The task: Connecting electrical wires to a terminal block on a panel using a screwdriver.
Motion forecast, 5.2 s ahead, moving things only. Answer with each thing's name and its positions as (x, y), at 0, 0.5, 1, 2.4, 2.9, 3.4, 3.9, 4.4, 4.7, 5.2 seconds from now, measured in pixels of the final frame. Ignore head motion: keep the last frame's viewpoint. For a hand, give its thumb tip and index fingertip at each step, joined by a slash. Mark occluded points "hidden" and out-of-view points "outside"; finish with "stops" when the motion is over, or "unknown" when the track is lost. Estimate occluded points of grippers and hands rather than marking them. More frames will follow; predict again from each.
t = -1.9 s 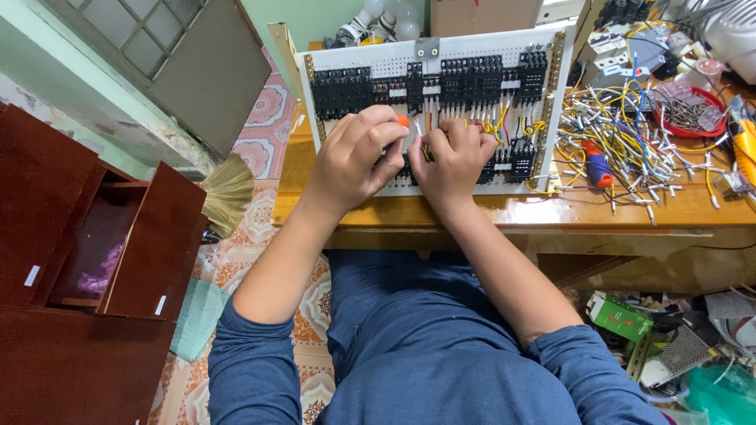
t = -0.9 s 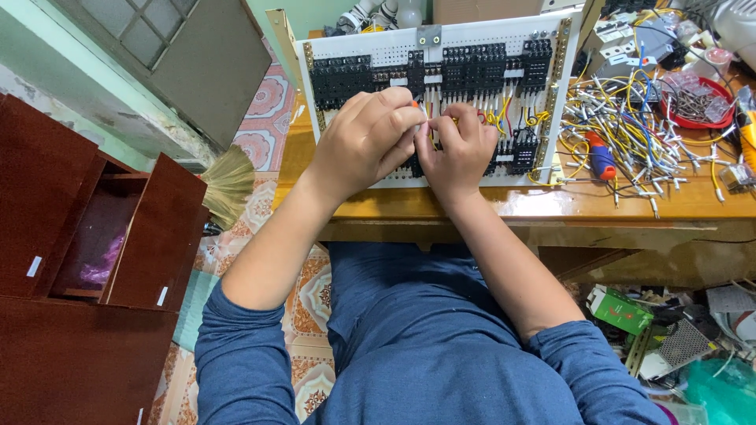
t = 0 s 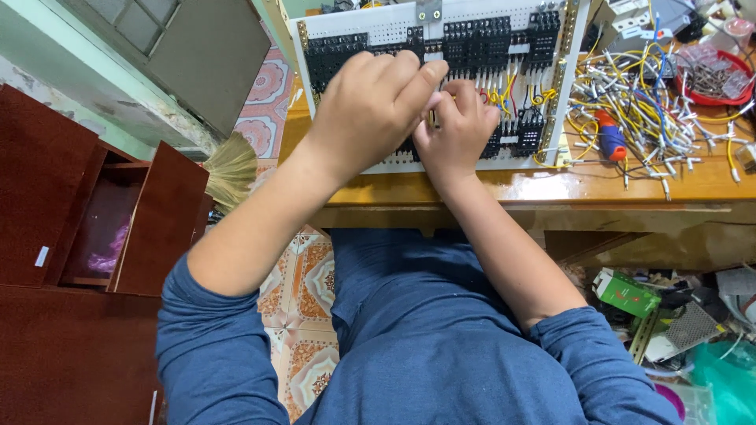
orange and blue screwdriver: (417, 83) (422, 82) hidden hidden hidden hidden (415, 54) (412, 65) (414, 70) (409, 76)
left hand: (435, 82)/(439, 65) (421, 90)/(435, 29) (425, 88)/(440, 16) (427, 85)/(432, 13) (413, 103)/(457, 35) (436, 86)/(452, 17) (445, 88)/(455, 24) (440, 100)/(447, 45) stops
right hand: (429, 109)/(431, 115) (429, 103)/(432, 111) (427, 98)/(433, 112) (432, 91)/(435, 104) (433, 99)/(434, 99) (428, 94)/(433, 99) (429, 101)/(433, 99) (431, 103)/(435, 105) (432, 100)/(435, 103) (424, 114)/(437, 113)

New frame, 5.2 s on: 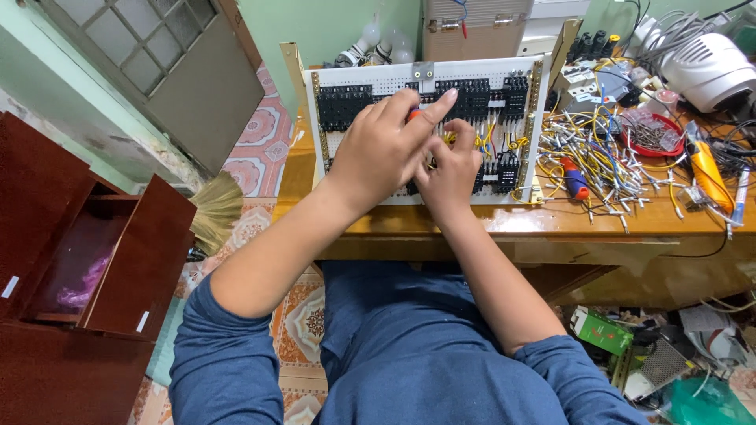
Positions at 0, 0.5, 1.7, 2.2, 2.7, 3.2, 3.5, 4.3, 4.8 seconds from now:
orange and blue screwdriver: (413, 116) hidden (361, 142) (363, 137) (367, 144) (377, 143) (380, 145) (383, 192) (405, 193)
short yellow wire with white ends: hidden (421, 161) (417, 135) (418, 135) (421, 142) (419, 150) (419, 148) (425, 141) (424, 142)
left hand: (435, 133)/(449, 97) (414, 133)/(438, 106) (336, 140)/(335, 118) (335, 134)/(336, 118) (343, 144)/(340, 125) (353, 141)/(352, 126) (359, 146)/(359, 131) (376, 207)/(376, 194) (407, 215)/(424, 200)
right hand: (418, 152)/(430, 151) (427, 180)/(427, 175) (419, 122)/(423, 122) (414, 149)/(419, 145) (419, 165)/(421, 120) (423, 178)/(423, 141) (420, 172)/(421, 133) (428, 158)/(436, 146) (425, 160)/(437, 152)

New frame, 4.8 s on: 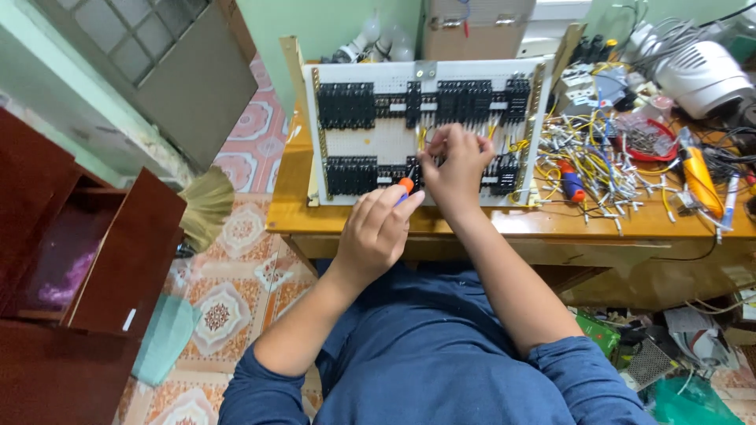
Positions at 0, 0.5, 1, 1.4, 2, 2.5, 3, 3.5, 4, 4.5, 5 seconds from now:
orange and blue screwdriver: (404, 189) (405, 196) (403, 195) (406, 195) (407, 181) (405, 190) (424, 197) (420, 193) (415, 197) (421, 196) (423, 195)
left hand: (405, 211)/(423, 196) (405, 218)/(417, 202) (402, 215)/(416, 198) (403, 217)/(422, 201) (402, 200)/(420, 184) (404, 211)/(422, 196) (419, 213)/(447, 192) (427, 216)/(413, 187) (425, 223)/(409, 180) (427, 221)/(412, 180) (438, 214)/(411, 170)

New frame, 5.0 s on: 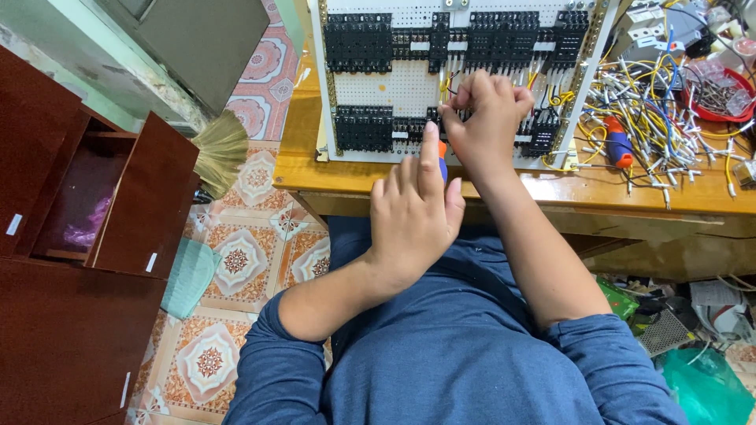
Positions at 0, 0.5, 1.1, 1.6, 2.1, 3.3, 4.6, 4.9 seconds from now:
left hand: (459, 180)/(429, 127) (452, 176)/(432, 139) (454, 183)/(436, 136) (453, 178)/(436, 137) (463, 177)/(428, 128) (474, 170)/(452, 141) (457, 192)/(451, 169) (431, 190)/(452, 163)
right hand: (447, 107)/(461, 105) (441, 104)/(435, 100) (445, 104)/(452, 99) (441, 103)/(447, 100) (445, 106)/(450, 103) (440, 108)/(443, 101) (444, 107)/(442, 110) (442, 108)/(439, 108)

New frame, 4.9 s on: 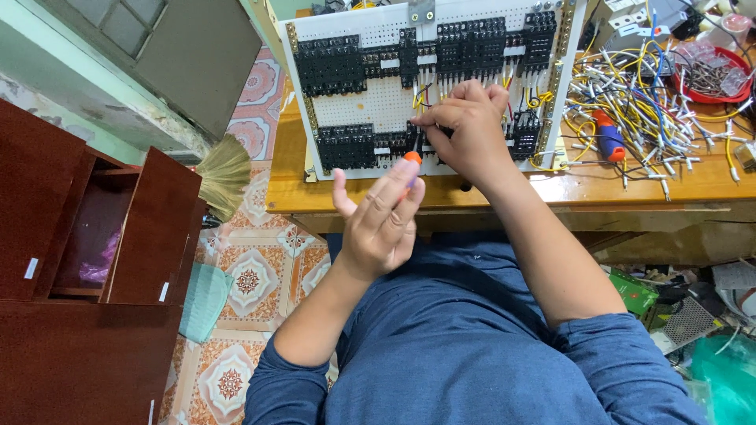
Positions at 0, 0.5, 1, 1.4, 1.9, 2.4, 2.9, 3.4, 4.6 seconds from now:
orange and blue screwdriver: (412, 164) (409, 164) (416, 165) (415, 169) (413, 174) (413, 174) (409, 166) (409, 157) (583, 89)
left hand: (407, 209)/(422, 183) (434, 208)/(413, 174) (417, 212)/(426, 179) (414, 213)/(434, 188) (433, 212)/(437, 193) (428, 206)/(436, 191) (423, 202)/(437, 187) (411, 180)/(439, 166) (374, 351)/(375, 363)
right hand: (417, 123)/(413, 124) (420, 122)/(415, 123) (419, 122)/(415, 124) (419, 122)/(416, 123) (418, 120)/(416, 120) (417, 119)/(415, 123) (427, 120)/(423, 126) (428, 132)/(419, 123) (695, 383)/(627, 375)

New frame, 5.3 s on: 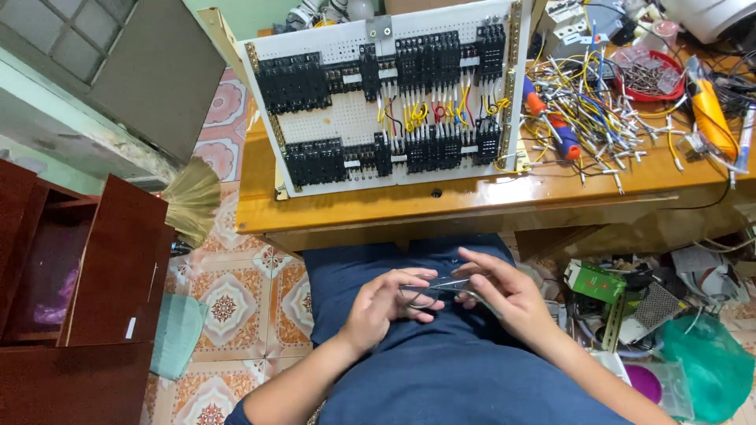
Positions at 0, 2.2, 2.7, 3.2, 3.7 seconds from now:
thin-framed eyeglasses: (435, 290) (357, 287) stops
dark mottled metal tumbler: hidden (514, 354) (536, 357) (691, 255) outside
left hand: (393, 282)/(427, 283) (180, 406)/(107, 404) (128, 350)/(57, 345) unknown
right hand: (475, 277)/(460, 263) (546, 373)/(530, 297) (578, 352)/(565, 299) (669, 274)/(732, 208) outside

